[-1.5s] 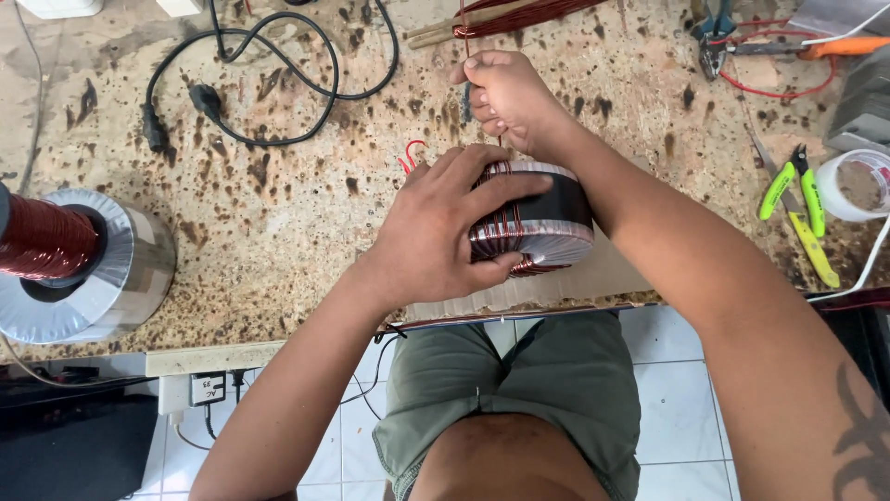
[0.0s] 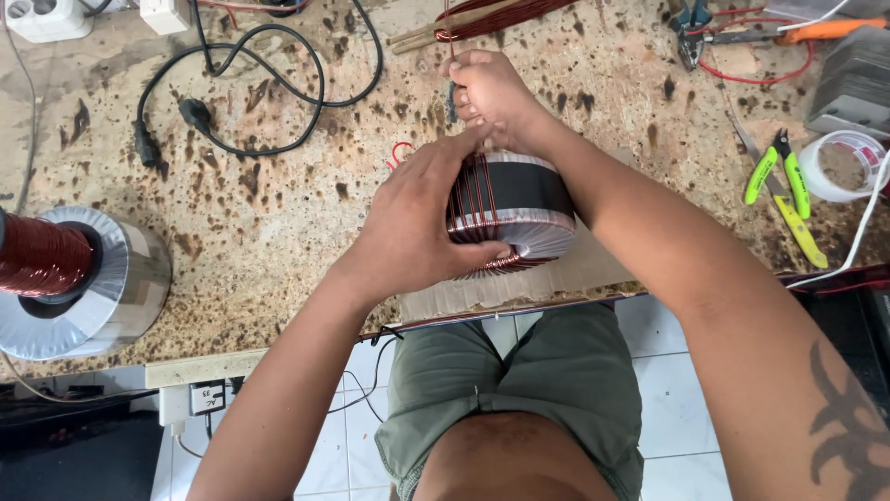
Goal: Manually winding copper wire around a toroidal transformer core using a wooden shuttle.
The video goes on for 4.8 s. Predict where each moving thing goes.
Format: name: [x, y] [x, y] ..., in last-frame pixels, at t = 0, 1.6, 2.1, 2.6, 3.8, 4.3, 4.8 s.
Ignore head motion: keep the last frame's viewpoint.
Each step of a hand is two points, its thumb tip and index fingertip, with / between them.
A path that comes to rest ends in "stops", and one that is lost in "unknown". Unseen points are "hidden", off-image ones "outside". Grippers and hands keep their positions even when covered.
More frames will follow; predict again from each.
toroidal transformer core: [509, 216] [514, 206] [504, 222] [506, 224] [504, 228] [560, 235] [610, 242]
loose length of copper wire: [452, 58] hidden [544, 40] outside outside hidden hidden
left hand: [508, 248]/[494, 155] [507, 238]/[484, 123] [505, 248]/[489, 155] stops

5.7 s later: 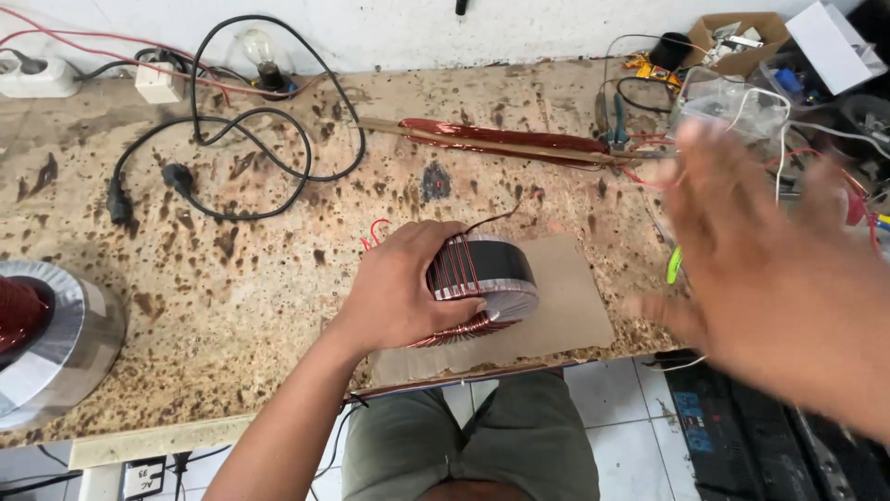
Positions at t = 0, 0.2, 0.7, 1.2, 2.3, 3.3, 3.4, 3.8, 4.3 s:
loose length of copper wire: [508, 213] [666, 134] [573, 304] hidden [565, 285] [626, 241] [598, 257] [606, 283] [568, 231]
left hand: [480, 305]/[464, 227] [482, 308]/[466, 229] [480, 304]/[462, 227] [485, 307]/[463, 229] [484, 307]/[463, 232] [486, 310]/[464, 232] [485, 307]/[462, 232] [483, 310]/[465, 237] [475, 335]/[462, 262]
right hand: [636, 331]/[680, 236] [653, 212]/[743, 0] [646, 317]/[648, 338] unknown

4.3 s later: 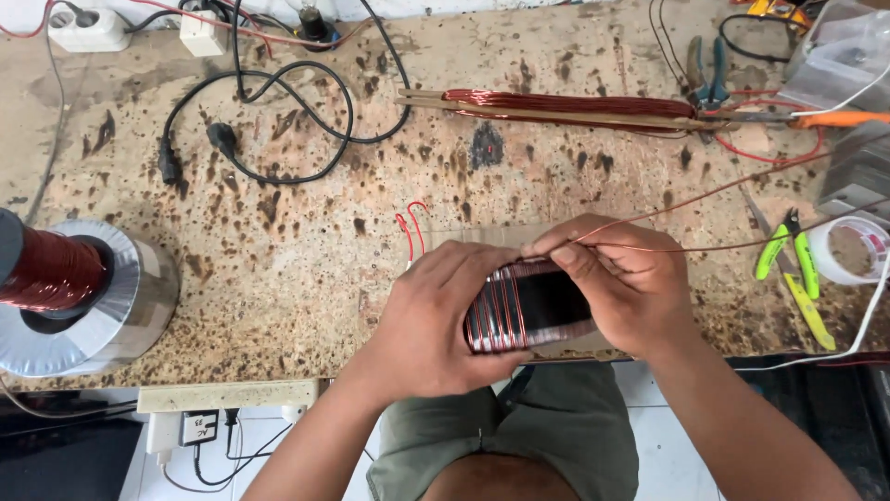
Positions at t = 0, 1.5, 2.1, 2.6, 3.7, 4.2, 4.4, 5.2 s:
toroidal transformer core: [528, 306] [496, 302] [497, 319] [499, 325] [497, 303] [499, 301] [498, 305] [489, 301]
loose length of copper wire: [654, 230] [583, 226] [584, 206] [639, 241] [557, 169] [575, 191] [581, 176] [576, 234]
left hand: [524, 344]/[515, 258] [532, 374]/[478, 262] [530, 381]/[495, 271] [527, 386]/[498, 279] [534, 373]/[479, 253] [530, 361]/[488, 245] [527, 365]/[490, 249] [530, 373]/[472, 256]
right hand: [556, 245]/[537, 247] [544, 284]/[528, 279] [540, 318]/[551, 275] [760, 279]/[727, 297] [540, 256]/[522, 259] [530, 281]/[573, 270] [525, 292]/[531, 263] [546, 290]/[529, 274]

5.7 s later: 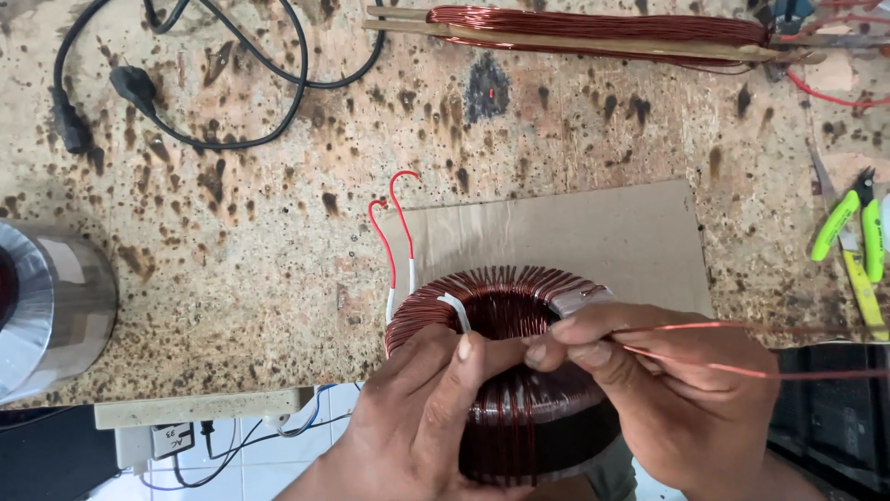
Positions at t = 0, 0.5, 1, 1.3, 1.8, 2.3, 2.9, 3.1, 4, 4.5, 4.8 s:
toroidal transformer core: [506, 370] [505, 371] [508, 367] [500, 341] [499, 297] [518, 294] [534, 266] [543, 253] [502, 285] [508, 262] [515, 255]
loose length of copper wire: [681, 344] [679, 290] [750, 194] [721, 125] [719, 77] [793, 294] [881, 207] [881, 207] [728, 202] [683, 200] outside
left hand: [551, 483]/[477, 347] [543, 497]/[453, 355] [525, 430]/[473, 289] [507, 399]/[460, 229] [506, 340]/[448, 132] [553, 342]/[504, 237] [552, 335]/[520, 213] [560, 318]/[539, 200] [537, 324]/[492, 187] [516, 300]/[469, 172] [525, 300]/[487, 175]
right hand: [573, 344]/[564, 337] [601, 326]/[559, 303] [602, 271]/[556, 257] [547, 223]/[495, 194] [530, 149]/[482, 157] [546, 270]/[499, 263] [534, 316]/[586, 214] [532, 302]/[600, 203] [521, 187]/[501, 161] [544, 169]/[495, 169] [597, 396]/[537, 378]

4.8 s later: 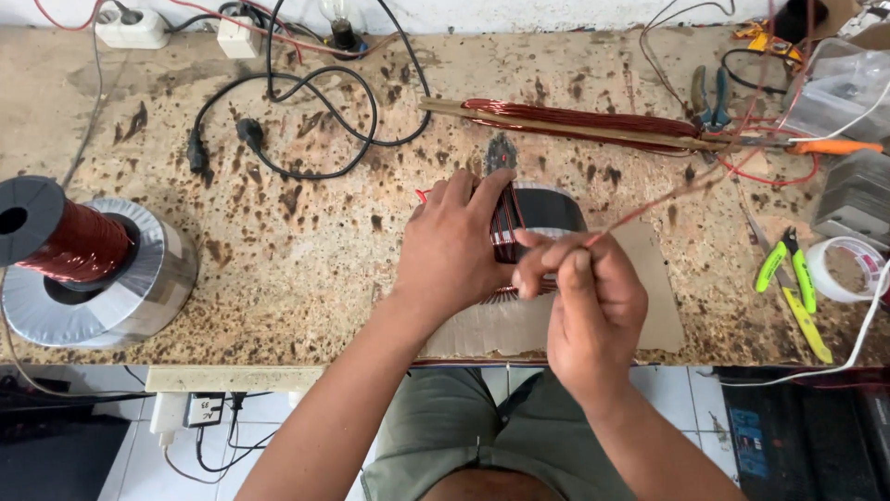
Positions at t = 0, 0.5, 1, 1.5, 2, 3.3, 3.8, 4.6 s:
toroidal transformer core: [523, 237] [539, 238] [540, 233] [552, 233] [549, 250] [546, 254] [550, 254] [560, 245]
loose length of copper wire: [626, 218] [634, 291] [460, 287] [485, 315] [501, 338] [505, 361] [514, 347] [523, 340]
left hand: [530, 273]/[506, 179] [529, 268]/[515, 184] [527, 277]/[518, 178] [547, 254]/[541, 179] [538, 251]/[531, 180] [536, 252]/[528, 182] [542, 262]/[544, 174] [519, 277]/[548, 183]
right hand: [571, 250]/[537, 259] [572, 349]/[545, 355] [497, 344]/[484, 344] [493, 350]/[475, 336] [526, 288]/[516, 274] [520, 287]/[505, 273] stops

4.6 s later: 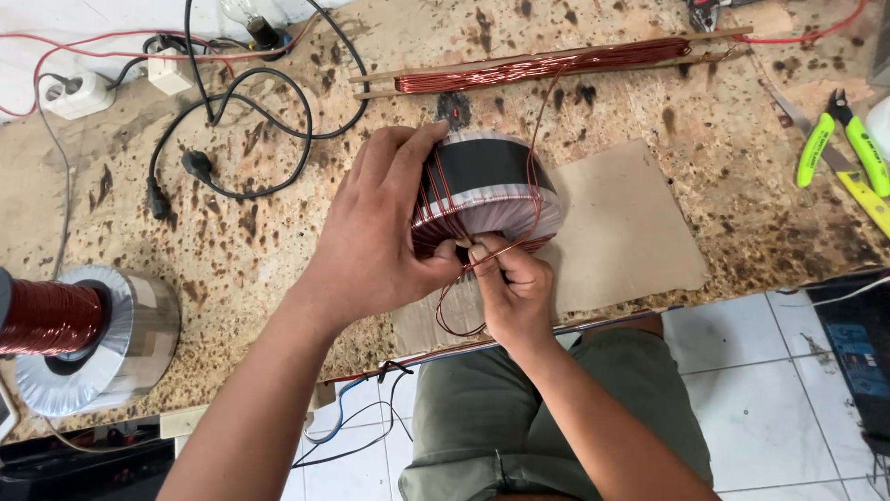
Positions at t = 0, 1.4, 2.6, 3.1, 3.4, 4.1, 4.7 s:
toroidal transformer core: [484, 202] [483, 208] [475, 220] [467, 219] [462, 216] [483, 210] [472, 215]
wooden shuttle wound with copper wire: [542, 65] [542, 65] [542, 65] [542, 65] [542, 65] [542, 65] [501, 78]
loose length of copper wire: [456, 328] [461, 339] [468, 346] [477, 328] [458, 336] [582, 266] [600, 289]
left hand: [448, 251]/[444, 131] [469, 252]/[427, 135] [459, 224]/[433, 133] [455, 224]/[425, 133] [454, 222]/[427, 123] [477, 245]/[438, 138] [464, 244]/[419, 141]
right hand: [476, 254]/[462, 246] [479, 255]/[467, 243] [478, 262]/[463, 250] [478, 284]/[469, 264] [476, 260]/[463, 247] [505, 320]/[480, 309] [589, 74]/[614, 14]

